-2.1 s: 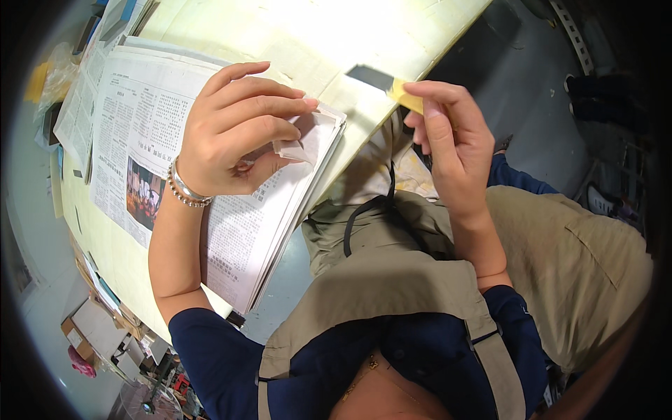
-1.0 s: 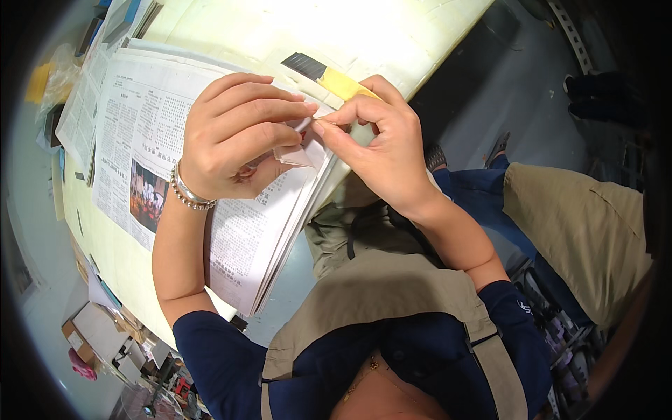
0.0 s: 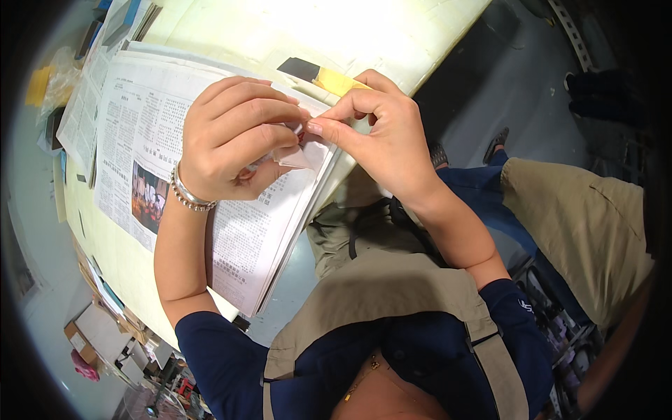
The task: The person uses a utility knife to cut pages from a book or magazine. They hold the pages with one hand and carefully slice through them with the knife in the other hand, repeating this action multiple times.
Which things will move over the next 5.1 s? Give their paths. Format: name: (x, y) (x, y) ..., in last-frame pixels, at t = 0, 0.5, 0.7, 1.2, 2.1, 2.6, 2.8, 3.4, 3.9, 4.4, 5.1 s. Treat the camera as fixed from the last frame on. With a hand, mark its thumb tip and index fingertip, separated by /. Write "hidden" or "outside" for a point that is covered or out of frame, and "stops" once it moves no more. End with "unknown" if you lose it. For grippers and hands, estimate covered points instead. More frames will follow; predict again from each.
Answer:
blade knife with yellow taped handle: (328, 79) (375, 62) (384, 79) (375, 85) (346, 140) (295, 242) (279, 273) (340, 235) (404, 117) (387, 127) (321, 91)
stack of newspaper pages: (213, 172) (212, 174) (213, 173) (215, 175) (206, 189) (198, 206) (193, 205) (195, 199) (223, 169) (216, 171) (217, 166)
left hand: (281, 151)/(283, 136) (297, 160)/(286, 136) (298, 162)/(289, 138) (301, 166)/(295, 140) (296, 151)/(297, 133) (270, 123)/(274, 97) (267, 115)/(272, 88) (262, 128)/(265, 110) (278, 152)/(300, 127) (270, 155)/(282, 143) (275, 144)/(287, 139)
right hand: (314, 133)/(324, 124) (400, 68)/(387, 63) (407, 61)/(394, 64) (381, 60)/(375, 72) (350, 114)/(347, 123) (295, 228)/(301, 228) (277, 266)/(286, 264) (351, 218)/(343, 218) (426, 112)/(416, 107) (412, 122)/(403, 115) (320, 137)/(329, 126)

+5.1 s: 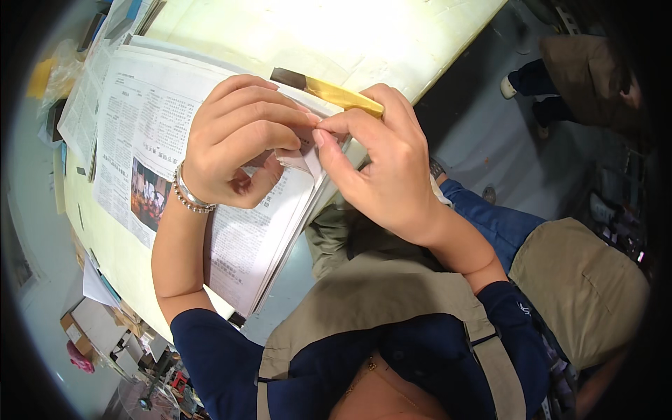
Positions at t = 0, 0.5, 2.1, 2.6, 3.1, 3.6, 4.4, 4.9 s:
blade knife with yellow taped handle: (327, 91) (323, 95) (379, 86) (376, 82) (361, 97) (350, 111) (296, 240) (291, 295)
stack of newspaper pages: (211, 171) (211, 167) (214, 166) (214, 167) (215, 169) (216, 170) (202, 203) (192, 204)
left hand: (274, 148)/(288, 144) (274, 144)/(284, 143) (265, 151)/(281, 141) (271, 146)/(288, 140) (273, 146)/(287, 141) (275, 148)/(288, 137) (271, 107)/(256, 100) (255, 118)/(254, 124)
right hand: (324, 142)/(334, 130) (318, 140)/(333, 135) (415, 63)/(399, 95) (410, 62)/(399, 92) (384, 66)/(367, 86) (355, 81)/(341, 100) (305, 224)/(299, 227) (301, 277)/(294, 280)

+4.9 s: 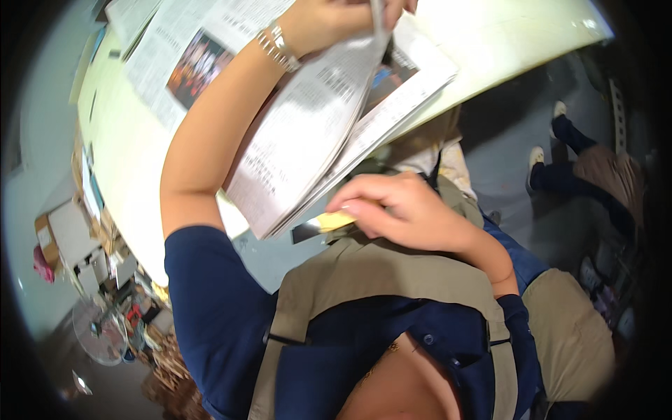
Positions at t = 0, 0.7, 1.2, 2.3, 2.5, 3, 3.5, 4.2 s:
blade knife with yellow taped handle: (332, 220) (492, 104) (499, 99) (480, 50) (420, 36) (420, 37) (423, 38) (448, 45)
stack of newspaper pages: (273, 73) (315, 52) (317, 52) (328, 44) (317, 51) (308, 21) (314, 22) (293, 51)
left hand: (394, 19)/(382, 27) (367, 63)/(388, 61) (373, 67)/(399, 62) (382, 62)/(399, 61) (373, 68)/(379, 58) (343, 64)/(361, 52) (355, 63)/(373, 55) (371, 60)/(401, 56)
right hand: (353, 201)/(340, 205) (520, 109)/(504, 100) (526, 106)/(510, 97) (467, 92)/(468, 76) (409, 72)/(421, 76) (401, 66)/(415, 78) (405, 66)/(415, 74) (423, 81)/(437, 83)

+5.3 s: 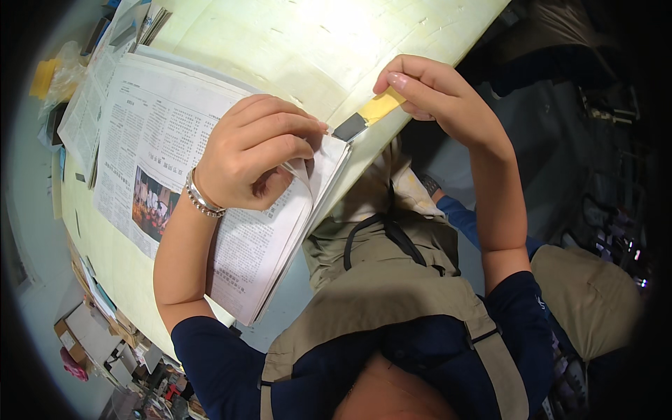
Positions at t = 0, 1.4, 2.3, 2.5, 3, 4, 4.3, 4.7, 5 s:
blade knife with yellow taped handle: (376, 109) (349, 143) (268, 305) (284, 307) (415, 141) (400, 103) (323, 120) (321, 120) (317, 116)
stack of newspaper pages: (212, 181) (207, 192) (202, 208) (204, 201) (214, 187) (216, 184) (204, 182) (186, 179) (185, 162)
left hand: (269, 166)/(296, 152) (279, 149)/(306, 145) (274, 106)/(273, 108) (275, 118)/(280, 108) (269, 163)/(291, 154) (268, 171)/(285, 164) (269, 178)/(283, 168) (271, 171)/(285, 163) (267, 170)/(281, 165)
right hand: (389, 80)/(373, 94) (359, 114)/(346, 129) (272, 298)/(272, 299) (288, 296)/(288, 299) (445, 141)/(428, 134) (425, 143)/(405, 131) (323, 162)/(328, 151) (313, 158)/(323, 156) (308, 154)/(322, 152)

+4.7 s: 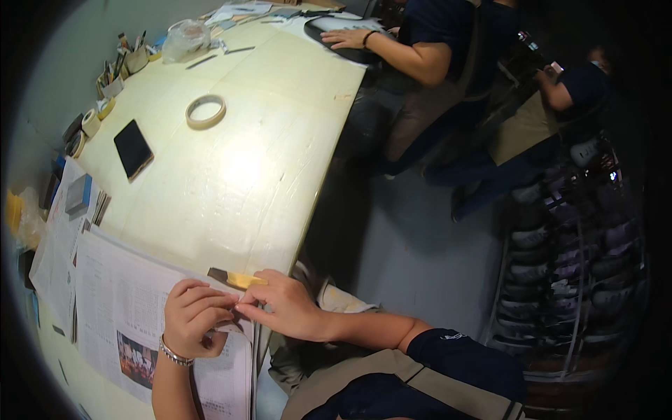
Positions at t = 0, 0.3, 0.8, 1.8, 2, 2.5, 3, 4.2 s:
blade knife with yellow taped handle: (238, 279) (236, 277) (248, 262) (257, 258) (256, 257) (263, 257) (284, 250) (265, 303)
stack of newspaper pages: (163, 336) (158, 324) (151, 320) (160, 314) (158, 311) (160, 320) (172, 339) (175, 350)
left hand: (218, 323)/(224, 315) (215, 322)/(222, 317) (218, 318)/(223, 314) (229, 313)/(232, 304) (223, 316)/(226, 303) (225, 316)/(228, 302) (221, 315)/(240, 306) (221, 311)/(231, 301)
right hand: (242, 307)/(249, 303) (239, 305)/(248, 301) (256, 273)/(252, 271) (266, 254)/(268, 248) (266, 254)/(268, 248) (274, 255)/(274, 246) (303, 230)/(292, 233) (262, 280)/(263, 289)

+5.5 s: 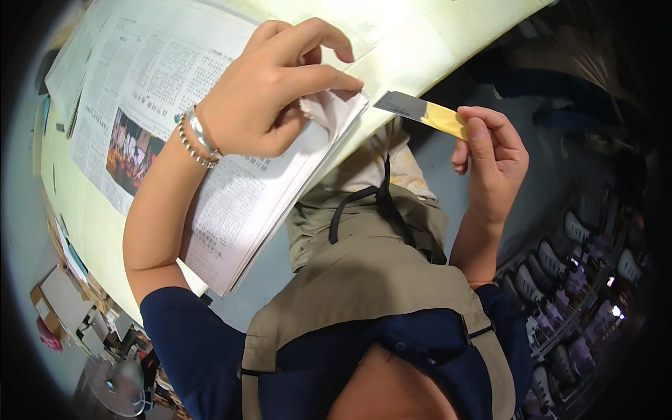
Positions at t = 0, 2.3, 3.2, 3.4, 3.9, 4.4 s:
blade knife with yellow taped handle: (435, 115) (352, 65) (388, 54) (409, 68) (408, 68) (402, 68)
stack of newspaper pages: (197, 136) (204, 127) stops
left hand: (284, 114)/(348, 84) (268, 113)/(280, 106) (264, 111)/(281, 106) (266, 110)/(286, 106) (268, 108)/(289, 104) (273, 106)/(297, 103)
right hand: (468, 121)/(457, 108) (339, 113)/(351, 113) (400, 82)/(388, 77) (458, 68)/(431, 59) (437, 39)/(412, 54) (424, 35)/(403, 53)

